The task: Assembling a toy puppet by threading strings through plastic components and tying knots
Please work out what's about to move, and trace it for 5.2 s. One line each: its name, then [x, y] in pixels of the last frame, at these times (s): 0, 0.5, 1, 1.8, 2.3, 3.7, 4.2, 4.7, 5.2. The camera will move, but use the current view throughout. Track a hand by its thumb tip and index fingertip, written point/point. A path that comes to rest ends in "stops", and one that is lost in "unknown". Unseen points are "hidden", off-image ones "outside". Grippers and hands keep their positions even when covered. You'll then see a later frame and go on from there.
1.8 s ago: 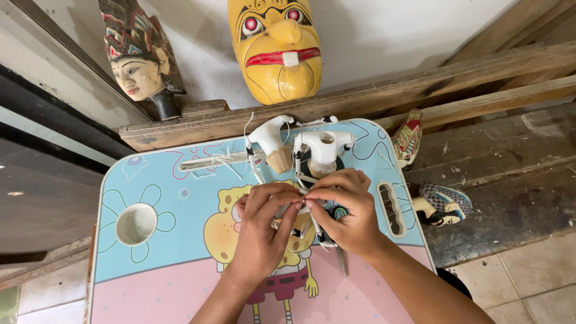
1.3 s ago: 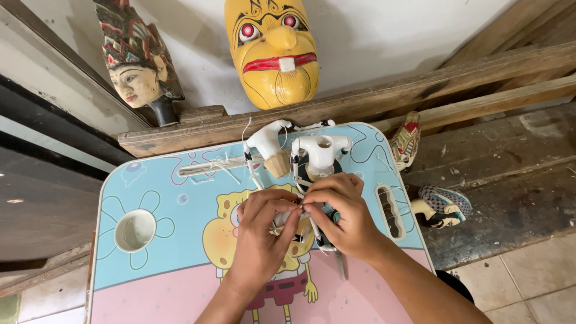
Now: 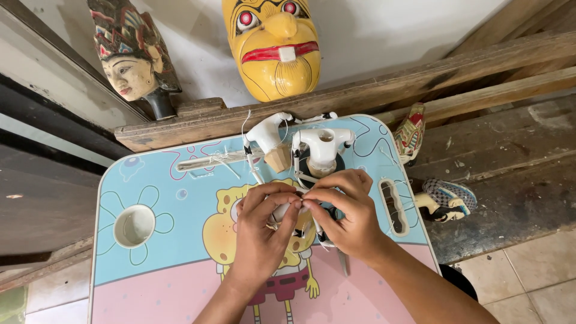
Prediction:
white puppet torso with strung arms: [284, 213] [288, 214] [287, 215] [289, 203] [293, 199] [292, 205] [292, 204] [286, 201] [276, 201]
black and green scissors: [341, 249] [341, 249] [341, 249] [341, 249] [341, 249] [341, 249] [341, 249] [341, 243] [332, 240]
left hand: [299, 204]/[300, 203] [308, 210]/[307, 200] [306, 209]/[307, 207] [298, 203]/[294, 193] [314, 207]/[299, 174] [307, 198]/[309, 196] [308, 200]/[309, 197] [302, 197]/[303, 195] [291, 197]/[288, 195]
right hand: [304, 200]/[306, 198] [312, 201]/[306, 201] [315, 210]/[310, 209] [328, 195]/[326, 191] [328, 191]/[327, 190] [332, 184]/[328, 184] [334, 186]/[331, 186] [344, 215]/[331, 219] [350, 232]/[348, 230]

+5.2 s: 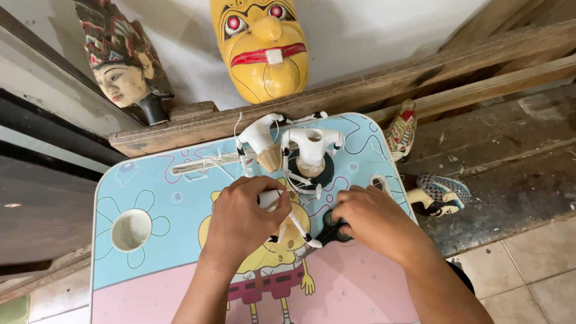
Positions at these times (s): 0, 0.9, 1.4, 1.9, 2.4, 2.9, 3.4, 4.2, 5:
white puppet torso with strung arms: [269, 200] [266, 200] [266, 200] [266, 200] [267, 200] [267, 201] [265, 200] [280, 232] [295, 234]
black and green scissors: [326, 237] [331, 242] [334, 212] [329, 215] [326, 204] [326, 199] [329, 207] [330, 218] [322, 216]
left hand: [283, 196]/[281, 194] [279, 195]/[277, 192] [280, 196]/[276, 192] [280, 195]/[277, 193] [280, 196]/[278, 194] [281, 197]/[278, 195] [279, 196]/[278, 194] [280, 212]/[284, 209] [287, 216]/[291, 211]
right hand: [344, 228]/[342, 227] [351, 253]/[329, 228] [346, 238]/[343, 238] [344, 227]/[346, 241] [339, 209]/[339, 226] [341, 204]/[338, 217] [343, 218]/[336, 226] [355, 229]/[349, 219] [310, 217]/[304, 198]

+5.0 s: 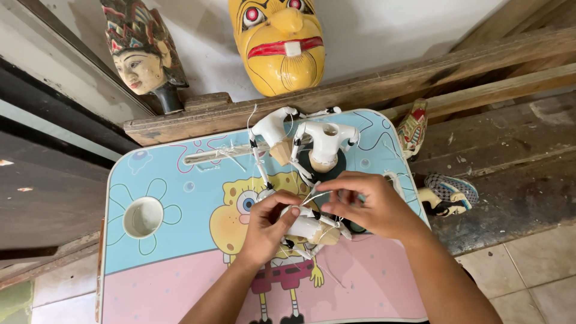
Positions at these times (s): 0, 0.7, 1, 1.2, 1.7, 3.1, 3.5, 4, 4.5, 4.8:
white puppet torso with strung arms: [306, 226] [306, 227] [306, 226] [307, 226] [304, 226] [298, 218] stops
left hand: [298, 209]/[302, 204] [302, 210]/[305, 205] [303, 211]/[303, 201] [308, 214]/[304, 195] [301, 206]/[301, 200] [291, 196]/[291, 195] [290, 195]/[291, 193] [289, 196]/[289, 194] [292, 198]/[292, 191] [289, 194]/[289, 193]
right hand: [322, 209]/[317, 191] [301, 204]/[297, 199] [300, 205]/[300, 201] [299, 207]/[301, 200] [295, 198]/[296, 194] [297, 185]/[291, 185] [295, 189]/[288, 189] [292, 190]/[284, 186] [291, 188]/[285, 185] [297, 199]/[290, 182]

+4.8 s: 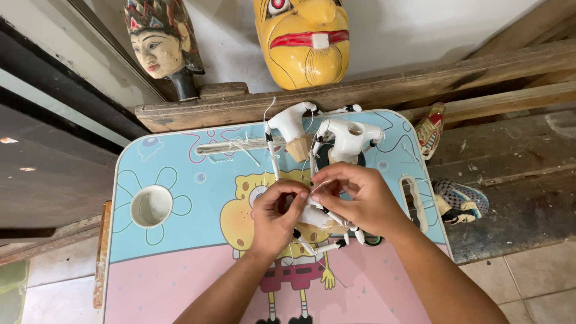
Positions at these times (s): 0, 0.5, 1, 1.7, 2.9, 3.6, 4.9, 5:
left hand: [307, 193]/[307, 192] [308, 195]/[308, 188] [309, 194]/[310, 192] [315, 200]/[314, 191] [310, 195]/[312, 195] [308, 194]/[311, 192] [302, 190]/[304, 190] [301, 190]/[300, 177]
right hand: [317, 199]/[311, 181] [315, 190]/[311, 189] [316, 185]/[308, 186] [314, 191]/[309, 190] [320, 196]/[316, 185] [317, 194]/[317, 195] [324, 192]/[318, 183] [320, 194]/[313, 184]

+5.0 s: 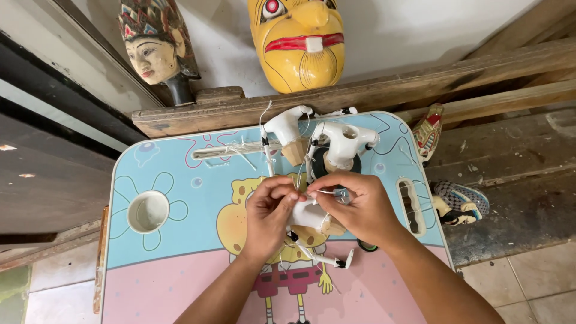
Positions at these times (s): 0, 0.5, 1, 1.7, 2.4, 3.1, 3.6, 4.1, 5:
white puppet torso with strung arms: [309, 214] [312, 222] [313, 225] [312, 224] [312, 224] [314, 227] stops
left hand: [297, 194]/[296, 181] [306, 195]/[308, 192] [319, 210]/[313, 198] [309, 202]/[300, 200] [301, 202]/[290, 201] [304, 202]/[285, 205] [308, 202]/[290, 209] stops
right hand: [316, 199]/[308, 189] [310, 195]/[304, 193] [309, 197]/[304, 190] [311, 203]/[308, 204] [314, 204]/[303, 196] [314, 206]/[306, 198] [318, 198]/[308, 199] [316, 203]/[309, 203] [319, 204]/[309, 198]

